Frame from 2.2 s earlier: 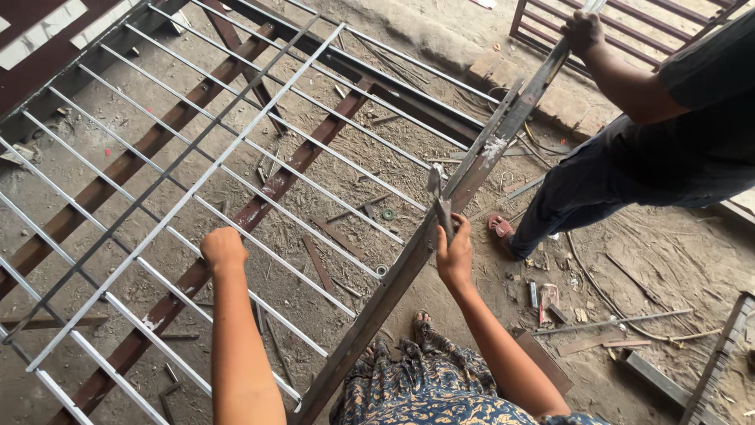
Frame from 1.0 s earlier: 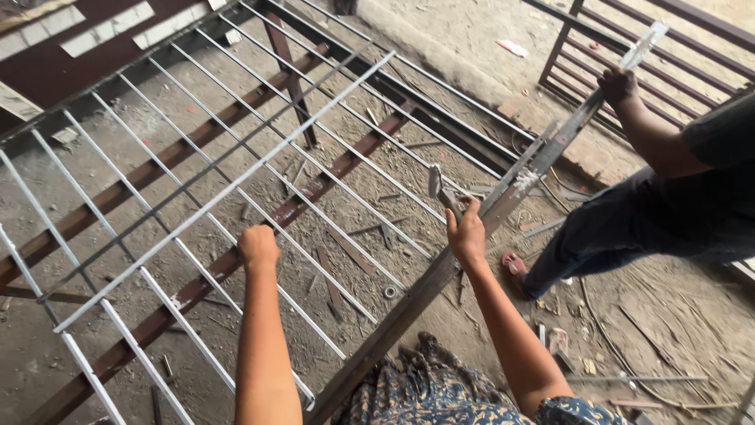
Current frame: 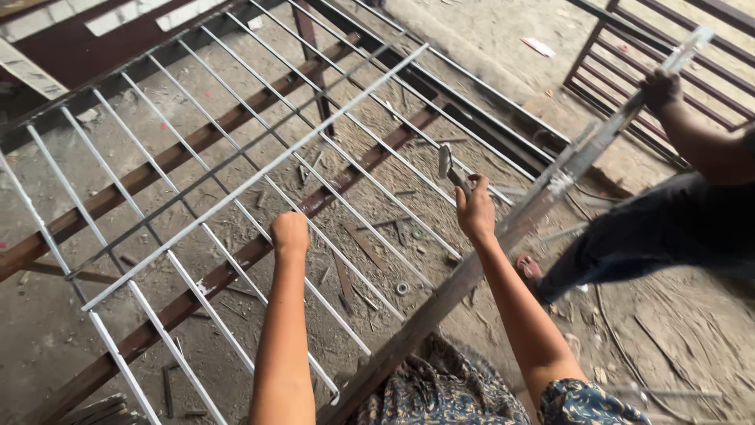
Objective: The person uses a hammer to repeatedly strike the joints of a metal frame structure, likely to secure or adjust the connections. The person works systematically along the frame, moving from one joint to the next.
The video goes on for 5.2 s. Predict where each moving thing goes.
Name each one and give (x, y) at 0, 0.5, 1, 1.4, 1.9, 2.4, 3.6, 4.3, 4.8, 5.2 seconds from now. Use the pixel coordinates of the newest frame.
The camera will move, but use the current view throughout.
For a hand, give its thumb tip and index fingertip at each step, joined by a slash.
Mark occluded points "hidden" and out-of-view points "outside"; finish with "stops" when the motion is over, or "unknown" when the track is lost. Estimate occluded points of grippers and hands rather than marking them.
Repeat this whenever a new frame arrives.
small paint roller with dark handle: (455, 175) (436, 154) (494, 188) (456, 162) (503, 192) (525, 191) (446, 144) (442, 144) (430, 142) (438, 130)
silver barred metal grille: (290, 151) (294, 153) (298, 151) (303, 157) (302, 157) (295, 155) (297, 165) (300, 165) (296, 166) (296, 169)
left hand: (296, 225)/(297, 228) (294, 229)/(296, 231) (300, 231)/(296, 230) (303, 235)/(300, 233) (301, 235)/(295, 232) (296, 236)/(290, 232) (302, 236)/(304, 239) (302, 237)/(301, 244) (303, 236)/(305, 240) (301, 239)/(298, 243)
right hand: (459, 190)/(475, 178) (442, 167)/(455, 153) (505, 209)/(514, 194) (462, 176)/(470, 164) (515, 208)/(523, 195) (534, 223)/(539, 201) (454, 162)/(458, 158) (448, 163)/(450, 161) (435, 162)/(438, 160) (441, 153)/(443, 151)

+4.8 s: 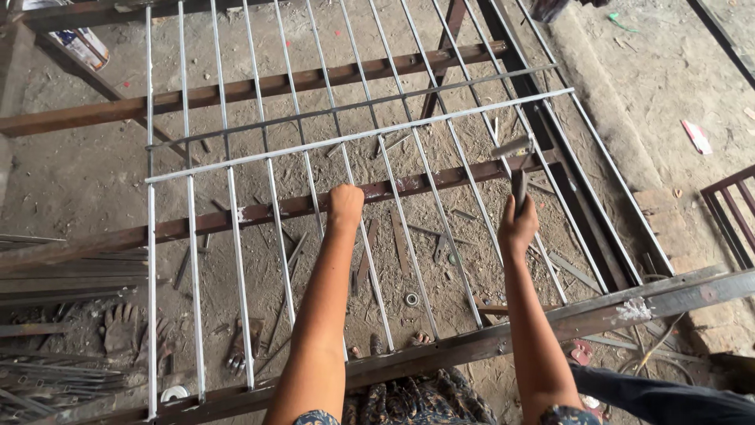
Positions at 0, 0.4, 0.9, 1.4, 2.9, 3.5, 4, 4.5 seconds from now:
small paint roller with dark handle: (518, 176) (533, 169) (504, 162) (500, 171) (624, 295) (585, 319) (580, 277) (590, 307)
left hand: (351, 198)/(350, 203) (347, 200)/(343, 202) (349, 201)/(350, 204) (351, 200)/(351, 206) (343, 207)/(343, 205) (346, 215)/(341, 209) (349, 219)/(343, 211) (353, 221)/(345, 214)
right hand: (511, 199)/(515, 198) (523, 193)/(526, 191) (502, 185)/(511, 181) (496, 199)/(510, 193) (622, 326)/(602, 322) (561, 336)/(568, 333) (562, 294)/(567, 293) (567, 320)/(571, 319)

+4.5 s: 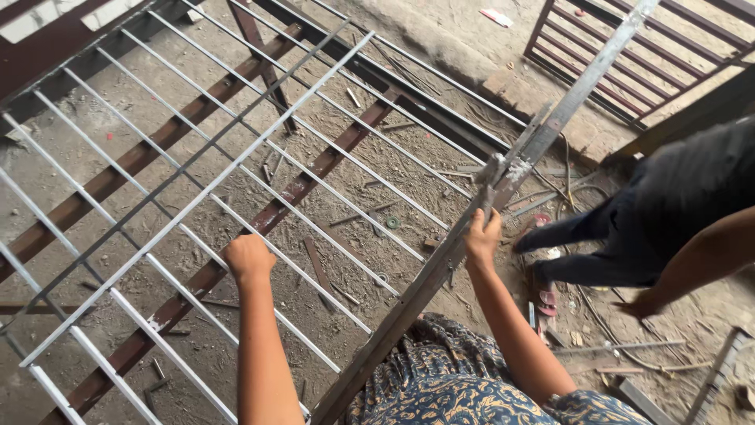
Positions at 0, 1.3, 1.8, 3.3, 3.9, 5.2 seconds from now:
small paint roller with dark handle: (488, 191) (404, 127) (482, 184) (459, 184) (417, 142) (401, 119)
silver barred metal grille: (236, 162) (213, 189) (241, 168) (231, 176) (226, 186) (243, 184)
left hand: (269, 256)/(256, 256) (264, 256)/(257, 253) (269, 257)/(256, 253) (258, 267)/(247, 268) (249, 276)/(247, 277) (259, 275)/(241, 266)
right hand: (480, 212)/(483, 209) (405, 144)/(413, 145) (482, 206)/(485, 204) (463, 207)/(474, 196) (424, 163)/(423, 163) (409, 136)/(413, 129)

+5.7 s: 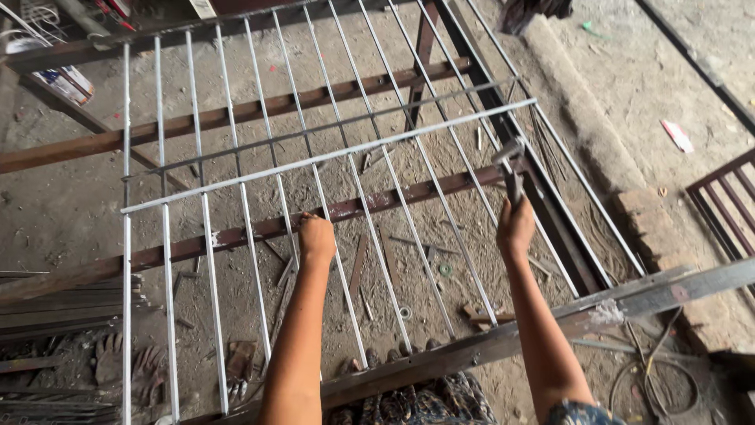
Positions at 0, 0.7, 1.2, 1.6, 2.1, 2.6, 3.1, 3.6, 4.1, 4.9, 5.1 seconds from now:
small paint roller with dark handle: (512, 175) (504, 159) (503, 151) (525, 173) (607, 298) (653, 323) (624, 315) (594, 305) (562, 296) (712, 304) (707, 280)
silver barred metal grille: (349, 151) (349, 149) (345, 149) (347, 149) (350, 156) (351, 163) (199, 221) (199, 221) (199, 221) (329, 160) (341, 152)
left hand: (319, 235)/(311, 221) (322, 234)/(314, 222) (321, 232)/(311, 217) (322, 230)/(321, 230) (325, 232)/(321, 231) (333, 240)/(332, 232) (99, 351)/(103, 348) outside (103, 423)/outside (159, 345)/(156, 364) (162, 348)/(160, 366)
right hand: (506, 201)/(517, 196) (499, 183)/(510, 181) (500, 171)/(508, 173) (517, 200)/(522, 194) (603, 322)/(587, 314) (638, 359)/(625, 338) (568, 269)/(557, 259) (482, 238)/(473, 230) (581, 297)/(561, 286) (684, 349)/(675, 317) (686, 326)/(673, 295)

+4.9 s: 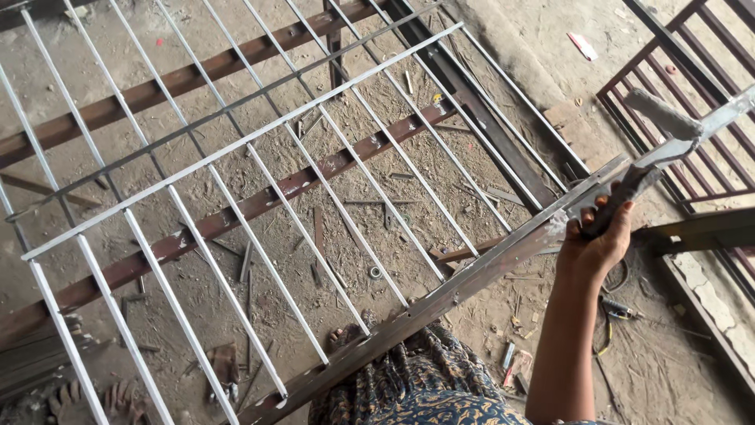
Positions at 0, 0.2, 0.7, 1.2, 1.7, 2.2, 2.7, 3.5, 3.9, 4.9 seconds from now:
small paint roller with dark handle: (646, 165) (639, 147) (668, 122) (681, 113) (626, 167) (593, 187) (582, 183) (582, 205) (575, 185) (554, 172)
silver barred metal grille: (284, 120) (294, 111) (331, 100) (347, 101) (330, 99) (297, 123) (308, 125) (316, 106) (319, 112) (287, 132)
left hand: (147, 377)/(151, 397) (152, 378)/(156, 397) (175, 375)/(178, 392) (179, 382)/(182, 396) (183, 345)/(182, 356) (194, 339)/(192, 347) (343, 216)/(330, 221) (361, 137)/(362, 143) (363, 143)/(359, 151) (368, 142)/(371, 148)
right hand: (633, 209)/(620, 186) (631, 189)/(616, 168) (666, 155)/(645, 140) (680, 148)/(662, 136) (626, 197)/(626, 198) (590, 216)/(595, 213) (583, 211)/(585, 210) (576, 235)/(583, 231) (567, 209)/(576, 208) (550, 196)/(560, 197)

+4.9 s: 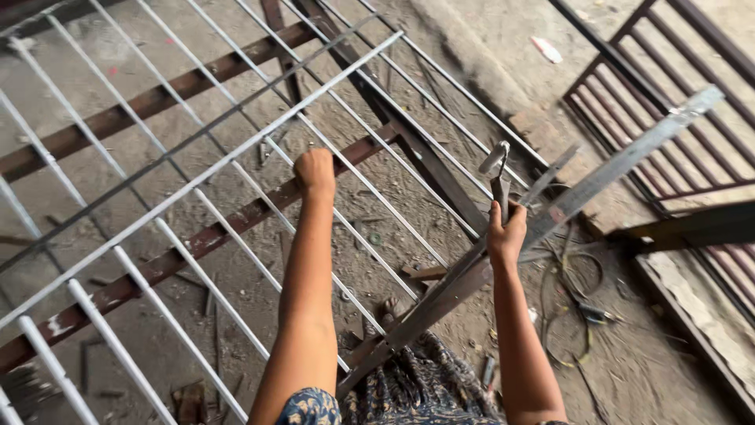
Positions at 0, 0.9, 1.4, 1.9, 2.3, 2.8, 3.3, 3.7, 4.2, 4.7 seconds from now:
small paint roller with dark handle: (498, 181) (427, 71) (414, 60) (496, 137) (544, 180) (552, 183) (551, 177) (529, 153) (486, 106) (435, 50)
silver barred metal grille: (230, 157) (270, 146) (268, 145) (270, 138) (261, 144) (275, 143) (278, 138) (243, 158) (242, 155) (207, 167)
left hand: (318, 161)/(322, 166) (347, 157)/(350, 162) (342, 159)/(345, 165) (320, 158)/(322, 164) (314, 163)/(313, 167) (326, 180)/(319, 170) (329, 176)/(322, 165) (319, 164)/(321, 161) (320, 154)/(323, 158) (330, 144)/(333, 148)
right hand: (496, 205)/(507, 205) (430, 90)/(440, 88) (417, 79)/(428, 78) (502, 167)/(510, 162) (540, 203)/(551, 198) (546, 207)/(557, 201) (541, 199)/(553, 194) (523, 177)/(534, 172) (481, 127)/(492, 124) (434, 70)/(445, 65)

